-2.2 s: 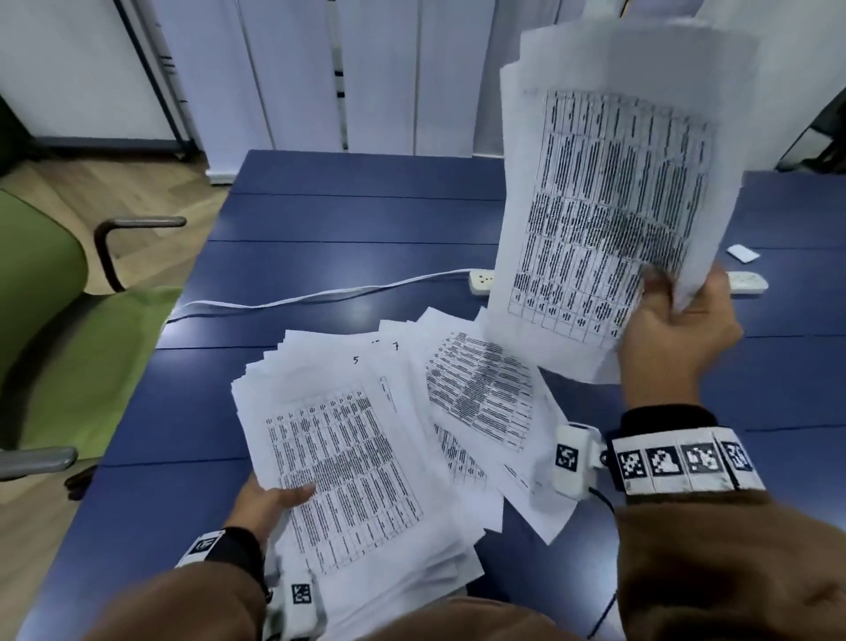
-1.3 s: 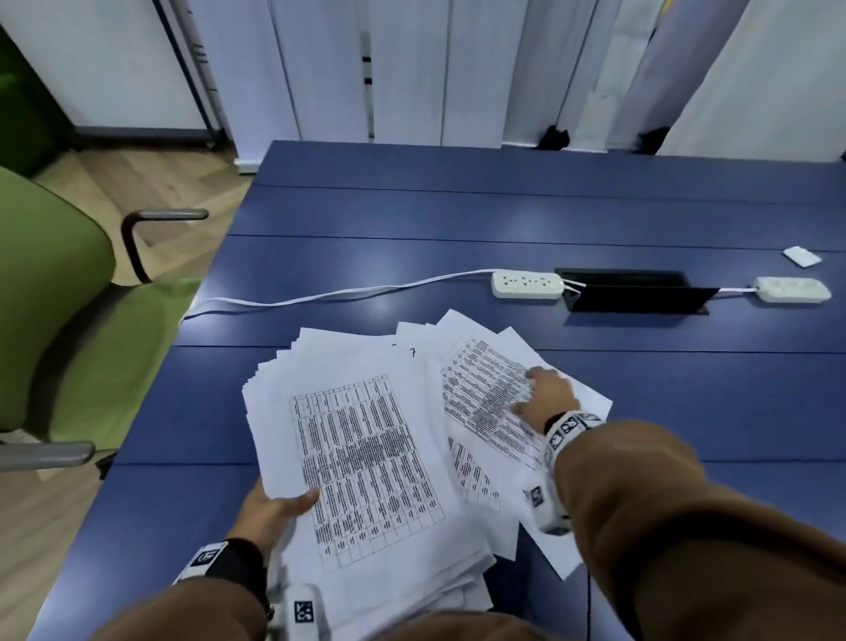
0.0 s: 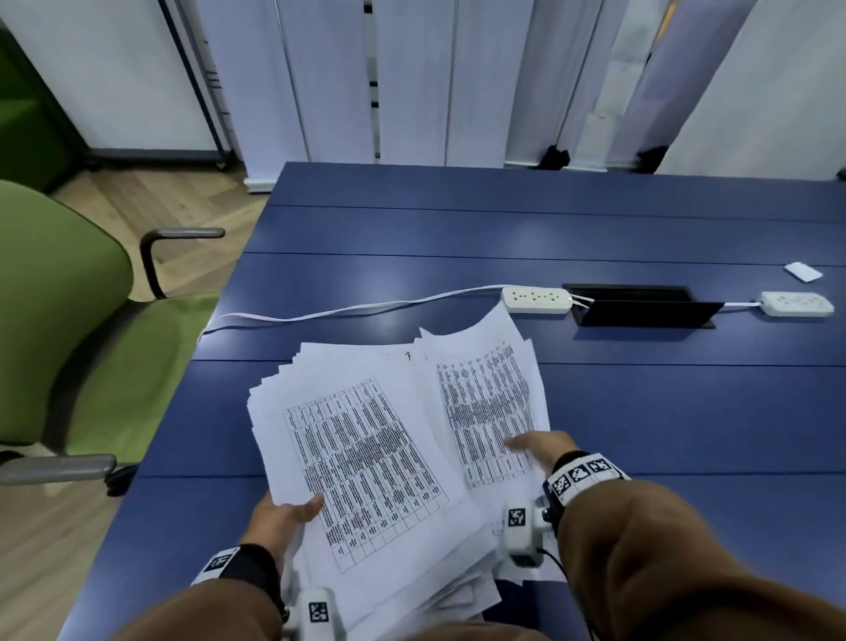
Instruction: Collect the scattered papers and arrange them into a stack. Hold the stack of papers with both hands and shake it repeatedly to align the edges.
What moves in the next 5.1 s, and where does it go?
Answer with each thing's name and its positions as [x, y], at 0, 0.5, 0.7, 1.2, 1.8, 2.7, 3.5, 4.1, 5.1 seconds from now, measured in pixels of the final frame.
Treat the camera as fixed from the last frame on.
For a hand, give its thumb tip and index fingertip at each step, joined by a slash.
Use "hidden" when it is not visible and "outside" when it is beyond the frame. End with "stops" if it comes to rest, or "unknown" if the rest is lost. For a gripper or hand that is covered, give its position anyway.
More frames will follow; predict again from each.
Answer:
thick stack of printed papers: [366, 478] [367, 479] [358, 490] [369, 490] [304, 490] [295, 500] [338, 497] [430, 477] [510, 355]
loose bunch of printed papers: [486, 412] [562, 322] [476, 343] hidden hidden hidden hidden hidden hidden
few printed paper sheets: [495, 501] [495, 501] [495, 501] [495, 501] [469, 430] [439, 453] [466, 345] hidden hidden
left hand: [324, 500]/[313, 477] [325, 501]/[312, 471] [326, 501]/[314, 471] [328, 483]/[311, 463] [267, 508]/[222, 510] [258, 521]/[227, 500] [314, 511]/[293, 478] [323, 433]/[377, 445] [450, 405]/[440, 373]
right hand: [507, 441]/[534, 444] [618, 353]/[627, 354] [552, 355]/[565, 348] [458, 457]/[465, 442] [493, 463]/[541, 448] [460, 472]/[495, 449] [515, 370]/[529, 362] [506, 497]/[500, 446] [543, 415]/[543, 383]

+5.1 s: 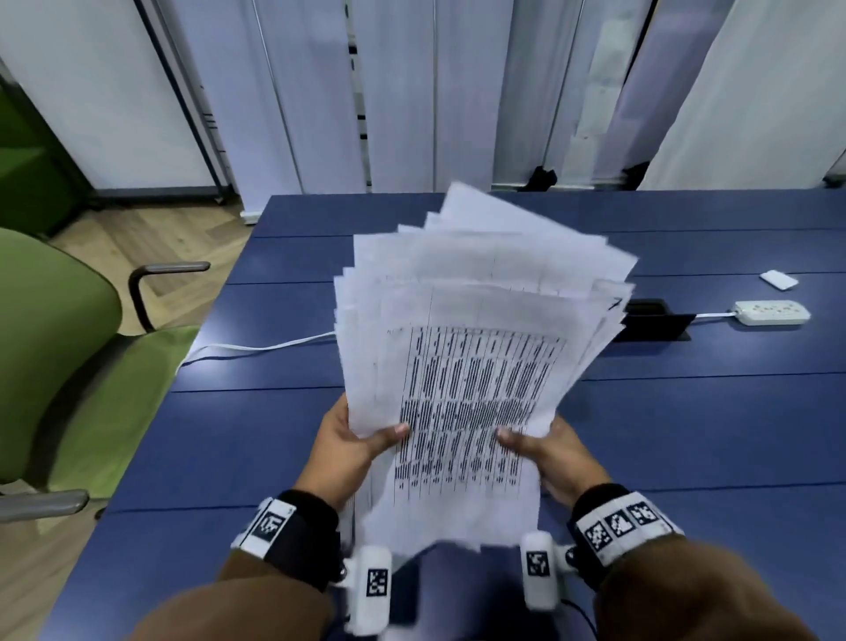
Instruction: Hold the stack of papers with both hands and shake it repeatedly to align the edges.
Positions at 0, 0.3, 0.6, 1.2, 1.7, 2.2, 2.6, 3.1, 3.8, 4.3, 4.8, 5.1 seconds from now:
thick stack of printed papers: [463, 377] [452, 292] [457, 367] [459, 346] [454, 370] [458, 361] [466, 380] [458, 375] [456, 366] [448, 383] [449, 374] [445, 389]
left hand: [401, 429]/[391, 397] [387, 383]/[374, 351] [403, 402]/[389, 362] [392, 376]/[377, 341] [384, 384]/[364, 344] [406, 402]/[383, 347] [414, 413]/[398, 378] [387, 393]/[363, 343] [419, 385]/[399, 346] [403, 410]/[388, 360] [417, 385]/[395, 343] [384, 388]/[355, 335]
right hand: [494, 435]/[503, 403] [503, 382]/[526, 345] [497, 400]/[513, 363] [517, 369]/[533, 349] [520, 391]/[528, 356] [512, 405]/[532, 359] [504, 426]/[515, 383] [514, 406]/[528, 367] [495, 379]/[515, 341] [492, 406]/[503, 364] [485, 384]/[504, 341] [508, 379]/[544, 328]

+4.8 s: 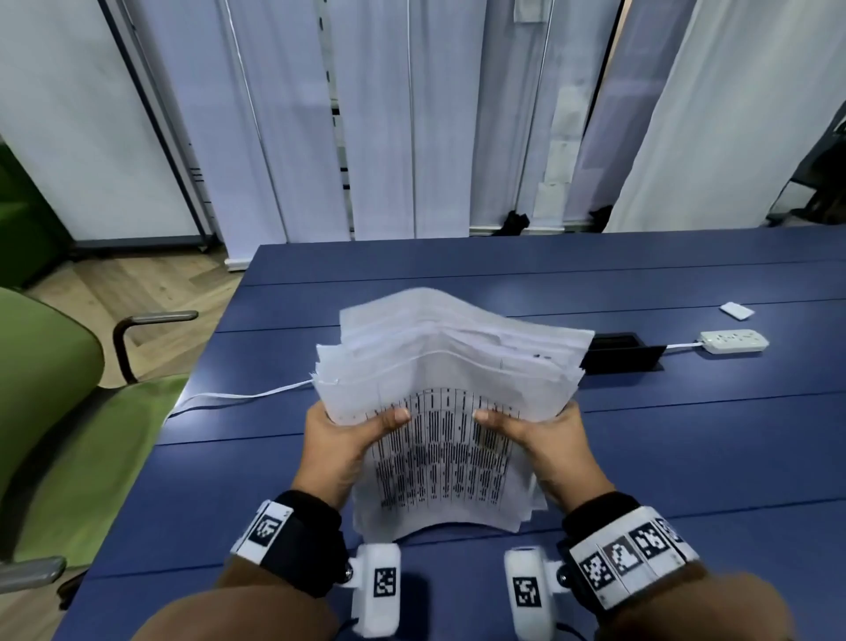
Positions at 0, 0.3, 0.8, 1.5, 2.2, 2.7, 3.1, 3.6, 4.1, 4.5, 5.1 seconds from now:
thick stack of printed papers: [446, 412] [442, 426] [442, 430] [440, 440] [447, 456] [453, 466] [446, 467] [452, 430] [438, 415] [438, 431] [428, 402]
left hand: [416, 424]/[393, 385] [387, 428]/[354, 379] [401, 414]/[352, 356] [368, 351]/[355, 361] [385, 362]/[367, 379] [369, 362]/[352, 397] [366, 368]/[344, 412] [388, 418]/[344, 346] [395, 435]/[380, 408] [403, 439]/[387, 410] [371, 404]/[366, 388]
right hand: [479, 421]/[494, 379] [501, 414]/[529, 365] [480, 398]/[520, 336] [528, 371]/[529, 371] [514, 397]/[524, 382] [495, 471]/[532, 388] [498, 468]/[495, 435] [530, 390]/[535, 372] [507, 408]/[560, 351] [472, 440]/[495, 415] [494, 398]/[499, 371]

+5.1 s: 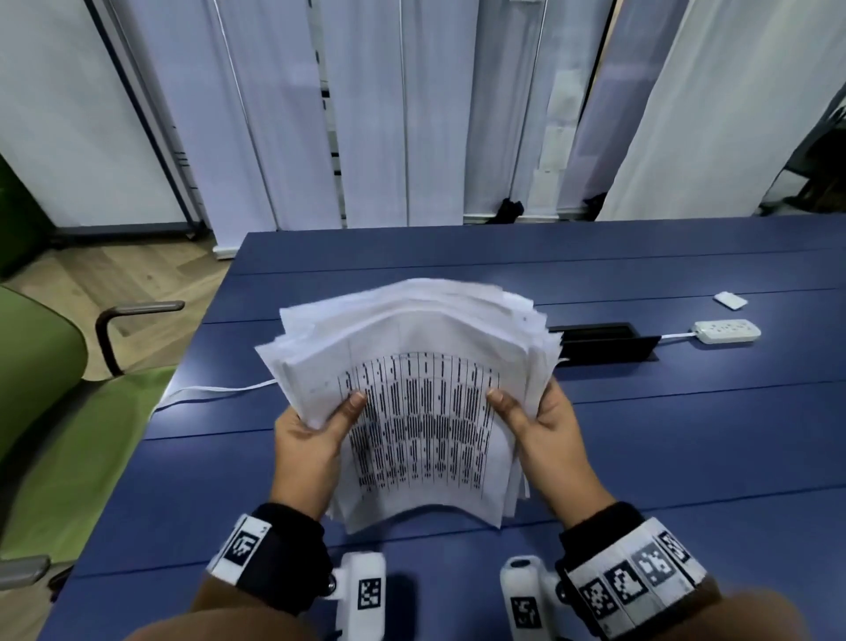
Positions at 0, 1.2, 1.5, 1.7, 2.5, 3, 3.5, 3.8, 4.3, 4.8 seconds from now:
thick stack of printed papers: [420, 399] [421, 433] [425, 444] [431, 436] [426, 371] [431, 445] [439, 447] [425, 361] [436, 420] [418, 432]
left hand: [361, 402]/[357, 384] [369, 436]/[354, 406] [378, 447]/[366, 411] [405, 459]/[388, 417] [357, 378]/[356, 353] [399, 447]/[382, 408] [408, 463]/[385, 432] [366, 369]/[359, 348] [391, 408]/[371, 387] [382, 433]/[345, 394]
right hand: [488, 395]/[493, 367] [523, 432]/[551, 374] [482, 450]/[494, 412] [461, 470]/[473, 422] [481, 393]/[488, 386] [469, 454]/[479, 408] [473, 459]/[493, 420] [480, 380]/[490, 361] [468, 430]/[495, 393] [475, 455]/[487, 411]

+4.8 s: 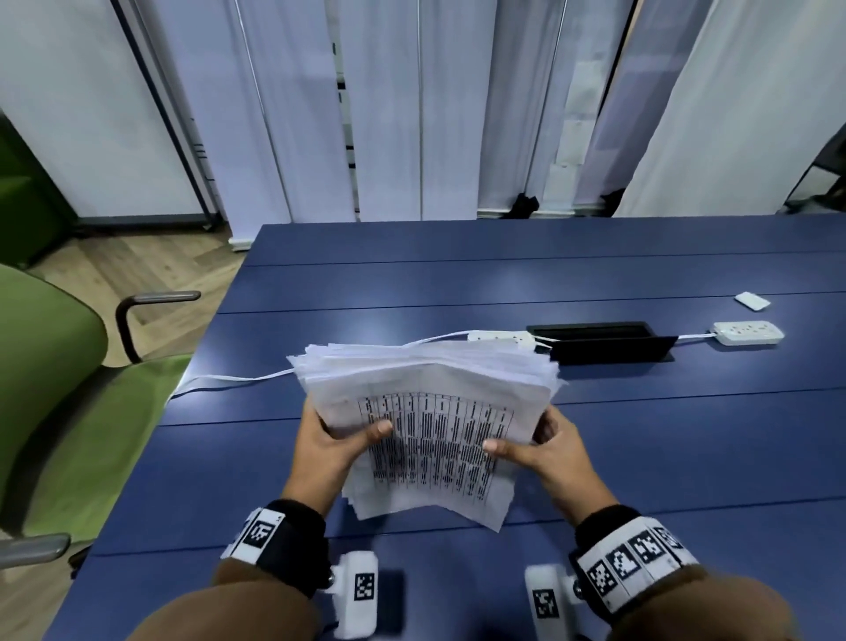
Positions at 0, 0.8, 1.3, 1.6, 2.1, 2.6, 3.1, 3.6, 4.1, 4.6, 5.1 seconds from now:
thick stack of printed papers: [428, 426] [438, 439] [438, 379] [433, 443] [436, 376] [444, 375] [435, 445] [433, 398] [442, 379] [443, 430] [395, 363]
left hand: [392, 425]/[357, 386] [395, 442]/[381, 412] [370, 370]/[348, 336] [390, 432]/[381, 403] [380, 372]/[347, 334] [389, 366]/[380, 341] [404, 434]/[388, 397] [373, 369]/[341, 335] [376, 356]/[364, 332] [390, 426]/[384, 397] [330, 397]/[327, 392]
right hand: [485, 450]/[498, 406] [475, 457]/[491, 424] [494, 390]/[515, 357] [474, 447]/[487, 411] [491, 386]/[507, 350] [495, 375]/[511, 346] [489, 436]/[499, 412] [494, 394]/[513, 347] [482, 377]/[492, 358] [474, 456]/[485, 426] [487, 437]/[488, 411]

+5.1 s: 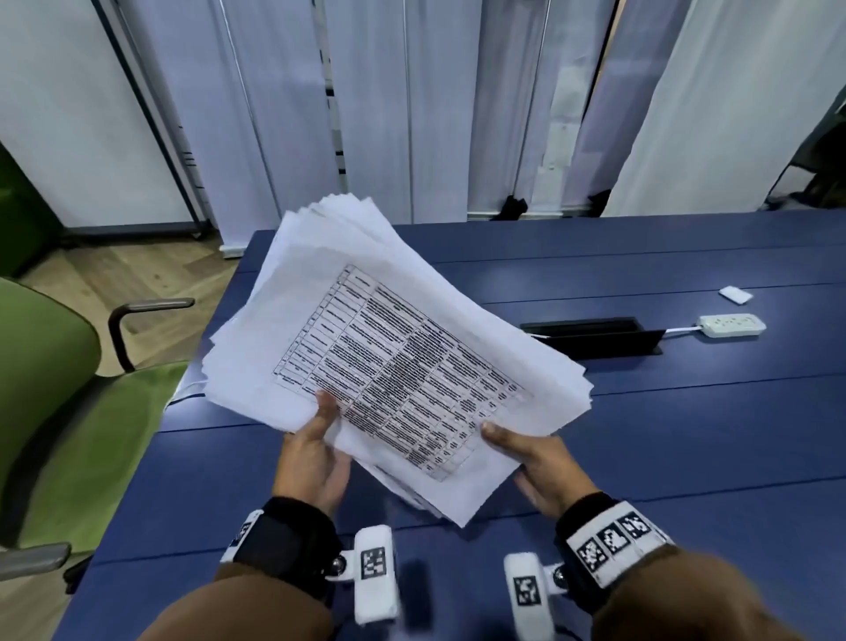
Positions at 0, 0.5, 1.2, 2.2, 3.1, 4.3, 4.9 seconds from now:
thick stack of printed papers: [394, 359] [398, 414] [407, 427] [410, 579] [416, 625] [438, 424] [428, 462]
single printed paper sheet: hidden hidden hidden [423, 568] [435, 462] hidden hidden
left hand: [331, 395]/[328, 390] [317, 442]/[314, 420] [310, 429]/[312, 410] [330, 537]/[317, 527] [318, 528]/[326, 524] [330, 450]/[322, 420] [336, 471]/[316, 440]
right hand: [485, 428]/[485, 404] [496, 412]/[500, 392] [511, 426]/[524, 405] [503, 494]/[514, 488] [563, 390]/[560, 393] [531, 435]/[541, 416] [521, 455]/[529, 426]

